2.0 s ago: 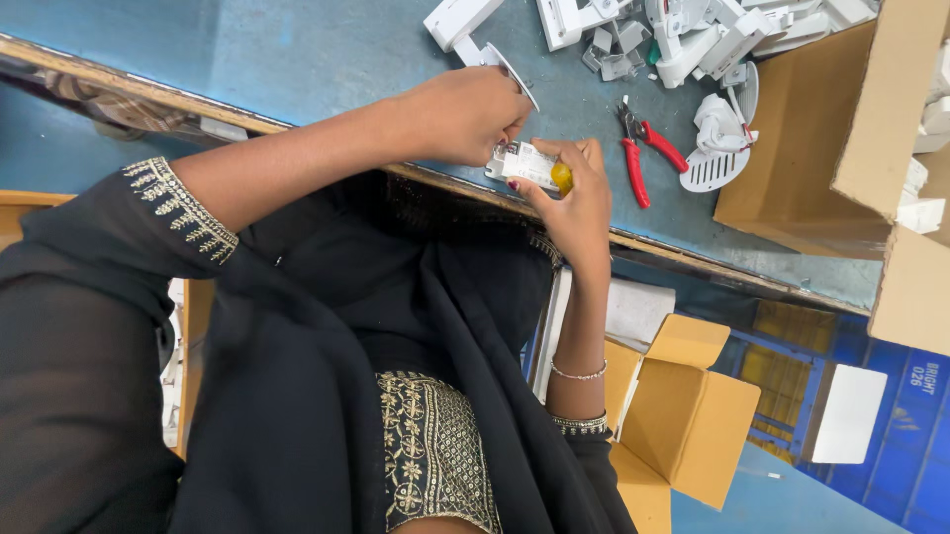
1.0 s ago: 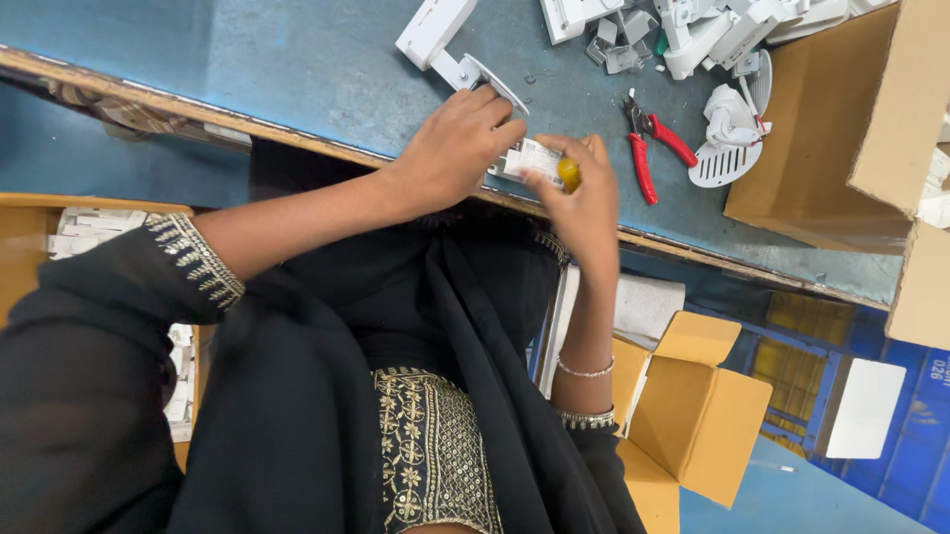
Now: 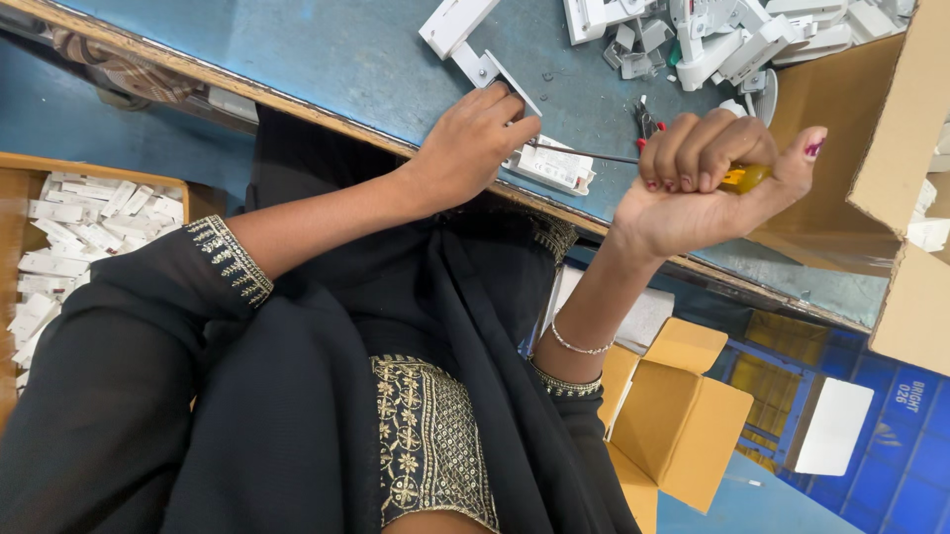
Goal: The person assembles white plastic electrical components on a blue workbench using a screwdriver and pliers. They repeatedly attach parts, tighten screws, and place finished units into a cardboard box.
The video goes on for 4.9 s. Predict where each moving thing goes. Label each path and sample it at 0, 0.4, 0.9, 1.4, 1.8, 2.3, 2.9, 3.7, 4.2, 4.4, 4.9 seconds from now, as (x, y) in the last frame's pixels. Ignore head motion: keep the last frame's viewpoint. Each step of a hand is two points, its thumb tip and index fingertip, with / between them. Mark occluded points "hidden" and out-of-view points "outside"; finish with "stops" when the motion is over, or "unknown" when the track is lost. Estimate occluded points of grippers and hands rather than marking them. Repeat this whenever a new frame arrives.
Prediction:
yellow-handled screwdriver: (663, 165) (651, 153) (650, 146) (649, 147) (651, 143) (667, 151) (694, 142) (658, 126) stops
white track adapter with round plate: (471, 53) (471, 56) (470, 56) (468, 56) (470, 62) (469, 60) (452, 68) (457, 76) stops
left hand: (505, 137)/(523, 128) (506, 141)/(524, 130) (509, 142)/(517, 126) (511, 139)/(515, 126) (513, 142)/(520, 127) (517, 135)/(526, 124) (505, 140)/(505, 126) (502, 149)/(502, 141) stops
right hand: (832, 157)/(717, 187) (806, 141)/(699, 157) (811, 114)/(705, 144) (795, 118)/(702, 148) (793, 122)/(702, 145) (820, 141)/(732, 164) (695, 144)/(691, 133) (538, 180)/(553, 139) (620, 102)/(629, 75) (607, 64)/(630, 51) (631, 70)/(615, 79)

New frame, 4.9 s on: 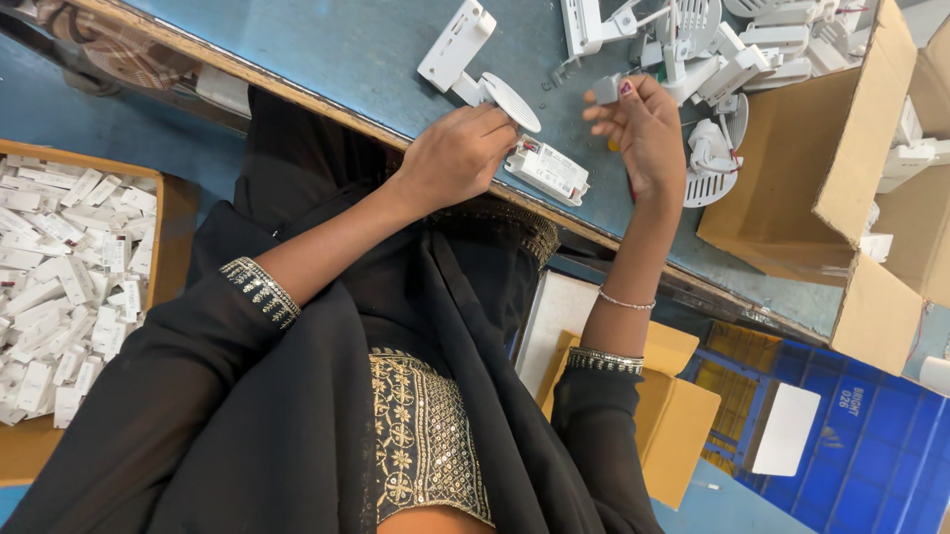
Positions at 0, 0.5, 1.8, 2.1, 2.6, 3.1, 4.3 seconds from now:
white track adapter with round plate: (469, 80) (469, 80) (468, 81) (469, 83) (471, 79) (481, 63) (491, 61)
small grey terminal cover: (606, 89) (569, 115) (534, 147) (530, 150) (530, 153) (520, 142) (527, 142)
left hand: (503, 146)/(510, 140) (505, 147)/(509, 140) (506, 137)/(516, 127) (503, 143)/(509, 137) (507, 147)/(524, 131) (520, 161)/(542, 124) (516, 158)/(533, 129)
right hand: (627, 87)/(612, 93) (585, 98)/(573, 100) (531, 160)/(542, 132) (534, 163)/(545, 143) (533, 157)/(541, 142) (522, 164)/(550, 138) (534, 170)/(562, 145)

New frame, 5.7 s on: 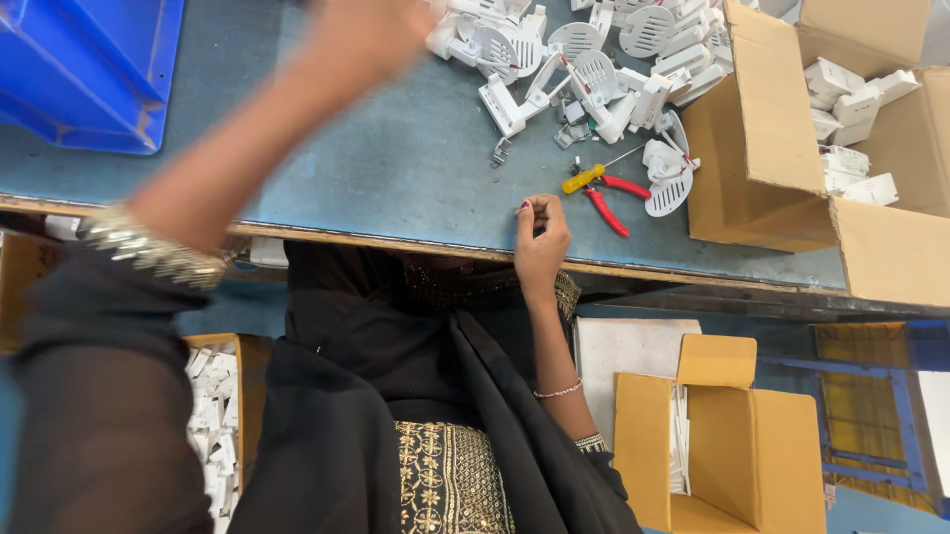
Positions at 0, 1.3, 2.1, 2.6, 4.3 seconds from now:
right hand: (526, 204)/(526, 205) (500, 166)/(496, 152) (468, 178)/(467, 171) (470, 175)/(462, 173) (914, 83)/outside

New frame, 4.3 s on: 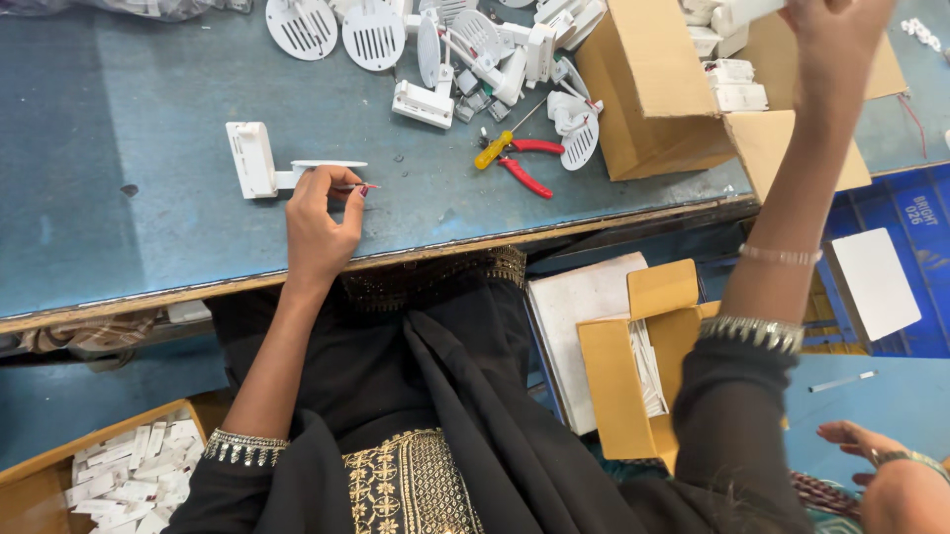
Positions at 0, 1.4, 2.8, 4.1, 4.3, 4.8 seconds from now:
yellow-handled screwdriver: (508, 136) (522, 126) (499, 191) (477, 170) (472, 169) (454, 156)
white track adapter with round plate: (282, 172) (292, 168) (296, 175) (310, 187) stops
white rectangular LED driver: (750, 12) (414, 203) (430, 202) (419, 214) stops
left hand: (361, 188)/(352, 183) (371, 182)/(361, 179) (373, 194)/(365, 188) (384, 217)/(378, 208) stops
right hand: outside (522, 138)/(505, 116) (436, 223)/(426, 179) (550, 112)/(519, 160) (539, 108)/(513, 161) (500, 83)/(492, 139)

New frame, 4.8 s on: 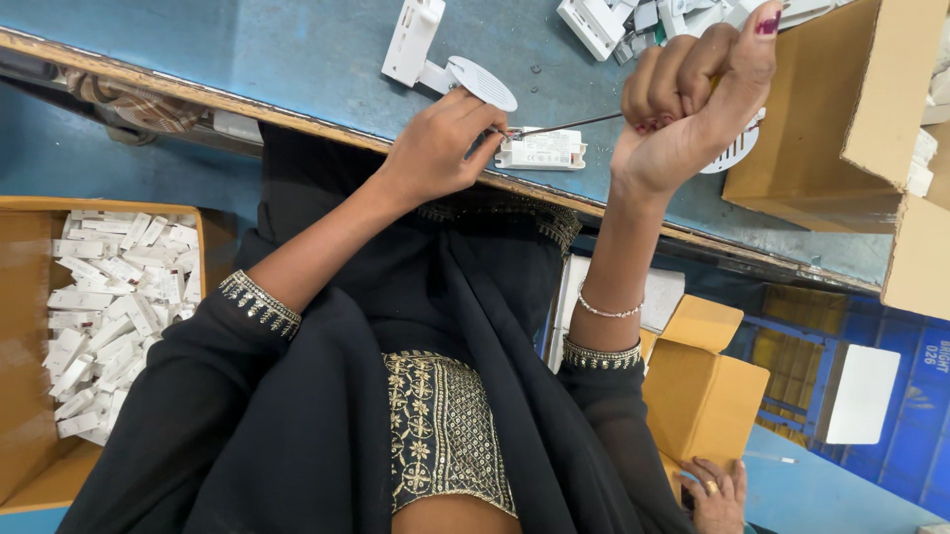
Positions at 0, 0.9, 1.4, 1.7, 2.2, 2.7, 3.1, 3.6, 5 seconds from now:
yellow-handled screwdriver: (638, 111) (631, 121) (630, 116) (658, 130) (653, 132) (646, 133) (643, 134) stops
white track adapter with round plate: (433, 68) (434, 71) (440, 71) (443, 67) (442, 72) (438, 69) (447, 61) (453, 68) (451, 74)
left hand: (497, 139)/(495, 125) (502, 140)/(498, 128) (509, 135)/(508, 126) (510, 132)/(509, 122) (510, 135)/(510, 124) (508, 138)/(508, 128) (510, 137)/(513, 128) (519, 134)/(522, 129) (511, 132)/(516, 126)
right hand: (783, 57)/(702, 113) (766, 62)/(694, 123) (758, 56)/(693, 112) (816, 79)/(736, 133) (805, 81)/(730, 137) (771, 73)/(705, 136) (763, 74)/(703, 135) (754, 72)/(695, 133) (749, 75)/(690, 136)

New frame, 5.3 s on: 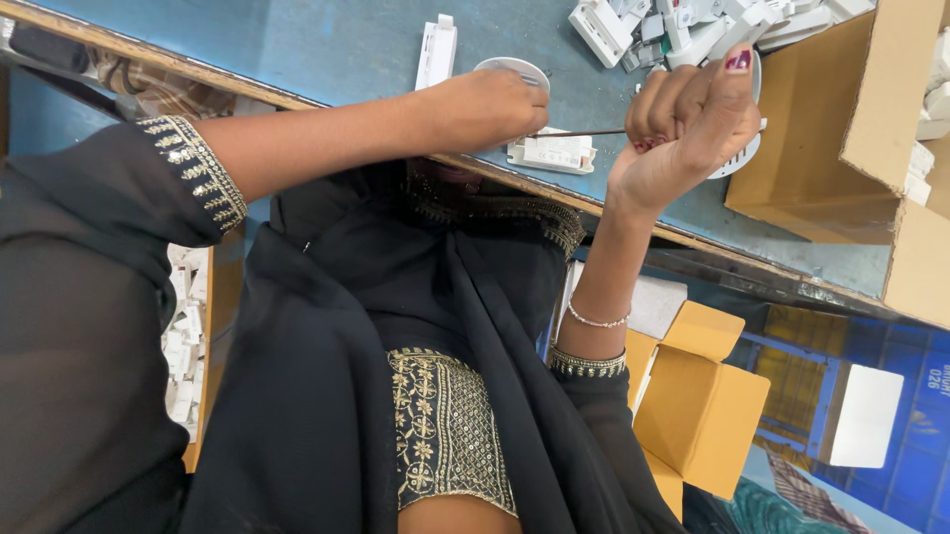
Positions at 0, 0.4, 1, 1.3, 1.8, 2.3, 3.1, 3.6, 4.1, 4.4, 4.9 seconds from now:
yellow-handled screwdriver: (644, 131) (647, 128) (649, 131) (649, 134) (643, 130) (713, 221) (604, 200) (609, 190) (698, 138) (678, 129) (653, 109)
white track adapter with round plate: (460, 77) (458, 74) (456, 79) (455, 119) (456, 128) (461, 127) (462, 70) stops
left hand: (517, 130)/(521, 122) (511, 131)/(528, 122) (519, 139)/(527, 130) (525, 157)/(536, 146) (531, 149)/(542, 143) (532, 147)/(545, 142) (519, 118)/(533, 120) (499, 127)/(529, 102) stops
right hand: (751, 73)/(694, 136) (753, 75)/(698, 136) (754, 81)/(703, 136) (746, 83)/(697, 137) (740, 70)/(694, 118) (781, 198)/(755, 239) (540, 162)/(575, 125) (535, 159)/(570, 116) (739, 111)/(726, 121) (691, 118)/(688, 123) (617, 136)/(623, 121)

